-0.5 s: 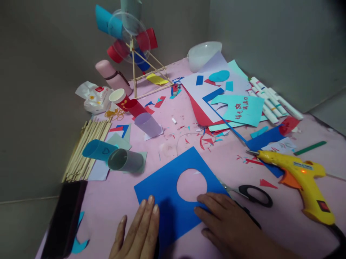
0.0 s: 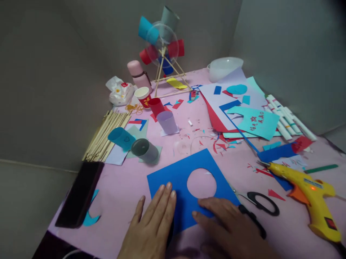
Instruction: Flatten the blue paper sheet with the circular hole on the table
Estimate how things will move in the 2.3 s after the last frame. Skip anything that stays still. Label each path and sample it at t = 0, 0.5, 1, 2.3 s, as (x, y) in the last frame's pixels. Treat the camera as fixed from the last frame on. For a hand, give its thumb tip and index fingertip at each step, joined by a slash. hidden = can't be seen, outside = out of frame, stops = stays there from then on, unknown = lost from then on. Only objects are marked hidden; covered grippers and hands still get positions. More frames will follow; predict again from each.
blue paper sheet with circular hole: (188, 190) (183, 195) (172, 200) (187, 184)
left hand: (181, 254)/(175, 198) (176, 238)/(159, 204) (166, 246)/(137, 193) (188, 234)/(187, 184)
right hand: (207, 234)/(196, 217) (184, 243)/(173, 224) (205, 230)/(191, 207) (253, 208)/(242, 190)

